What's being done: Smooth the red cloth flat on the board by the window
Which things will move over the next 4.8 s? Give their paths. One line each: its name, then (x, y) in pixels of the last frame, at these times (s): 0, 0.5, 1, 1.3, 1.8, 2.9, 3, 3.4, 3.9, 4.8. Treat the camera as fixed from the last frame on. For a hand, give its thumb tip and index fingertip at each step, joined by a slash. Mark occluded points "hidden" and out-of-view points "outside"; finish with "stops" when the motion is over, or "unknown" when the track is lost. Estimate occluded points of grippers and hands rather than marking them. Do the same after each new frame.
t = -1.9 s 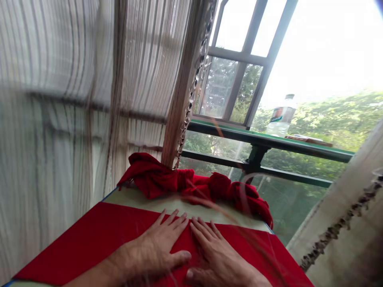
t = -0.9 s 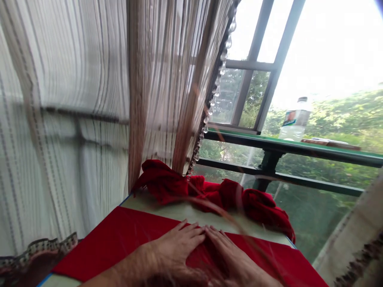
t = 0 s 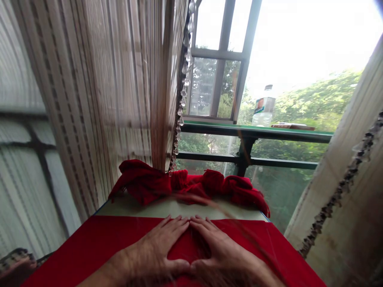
right hand: (192, 279)/(187, 222) (192, 277)/(188, 225) (196, 269)/(190, 226) (197, 260)/(189, 224) (203, 229)/(193, 220) unknown

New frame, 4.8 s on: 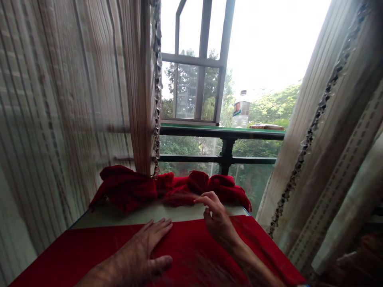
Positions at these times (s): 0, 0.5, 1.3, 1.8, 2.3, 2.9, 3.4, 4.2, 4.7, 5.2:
left hand: (167, 263)/(173, 225) (167, 260)/(172, 225) (167, 231)/(173, 233) (167, 232)/(171, 235) (167, 233)/(173, 237) (167, 234)/(170, 239) (165, 234)/(172, 237) (168, 264)/(172, 267) outside outside/(170, 285)
right hand: (206, 213)/(193, 203) (201, 214)/(188, 204) (185, 229)/(181, 204) (186, 230)/(181, 203) (186, 229)/(181, 204) (187, 224)/(181, 204) (194, 217)/(185, 200) (202, 257)/(189, 251) (197, 256)/(187, 253) (195, 256)/(187, 254)

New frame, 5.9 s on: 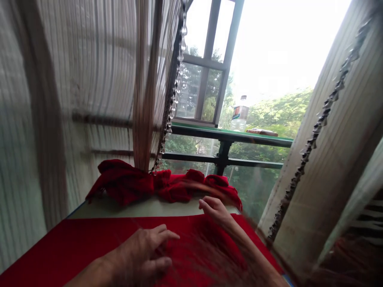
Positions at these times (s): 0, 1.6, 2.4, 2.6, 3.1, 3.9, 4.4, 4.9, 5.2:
flat red cloth: (160, 252) (159, 247) (159, 248) (160, 248) (163, 249) (163, 247) (163, 243) stops
left hand: (169, 267)/(177, 245) (170, 248)/(170, 217) (172, 257)/(170, 220) (172, 256)/(170, 221) (171, 256)/(169, 221) (171, 255)/(171, 220) (169, 255)/(171, 220) (166, 249)/(169, 219) (170, 248)/(171, 219)
right hand: (198, 200)/(201, 210) (195, 205)/(207, 214) (183, 213)/(190, 225) (184, 213)/(194, 226) (181, 215)/(194, 225) (182, 213)/(194, 223) (199, 196)/(212, 209) stops

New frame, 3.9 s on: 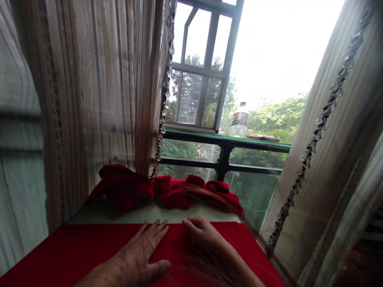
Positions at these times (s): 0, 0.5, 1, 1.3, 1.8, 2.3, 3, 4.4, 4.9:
left hand: (168, 265)/(169, 228) (167, 265)/(170, 227) (164, 258)/(168, 226) (168, 257)/(170, 226) (193, 234)/(198, 224) (165, 222)/(169, 215) (170, 256)/(177, 233) stops
right hand: (181, 220)/(193, 231) (198, 203)/(211, 216) (196, 204)/(209, 217) (198, 204)/(210, 217) (199, 203)/(211, 217) (194, 211)/(203, 222) (189, 220)/(188, 226) (189, 221)/(181, 224) (196, 215)/(189, 211)

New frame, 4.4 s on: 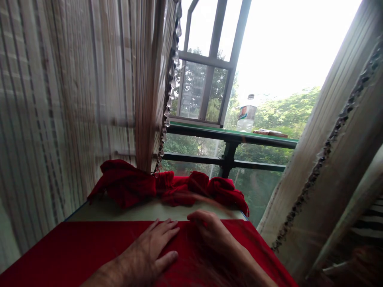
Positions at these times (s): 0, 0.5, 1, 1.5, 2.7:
flat red cloth: (164, 254) (164, 256) (164, 256) (163, 253) (163, 246)
left hand: (175, 256)/(182, 231) (174, 255)/(182, 231) (174, 254)/(181, 230) (176, 271)/(182, 226) (176, 274)/(180, 226)
right hand: (194, 219)/(186, 221) (201, 212)/(194, 208) (200, 211)/(194, 209) (196, 209)/(185, 212) unknown

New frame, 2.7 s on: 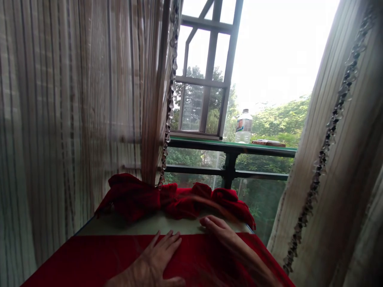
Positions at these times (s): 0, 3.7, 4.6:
flat red cloth: (169, 261) (156, 274) (168, 271)
left hand: outside/(185, 239) outside/(182, 241) (181, 283)/(184, 240)

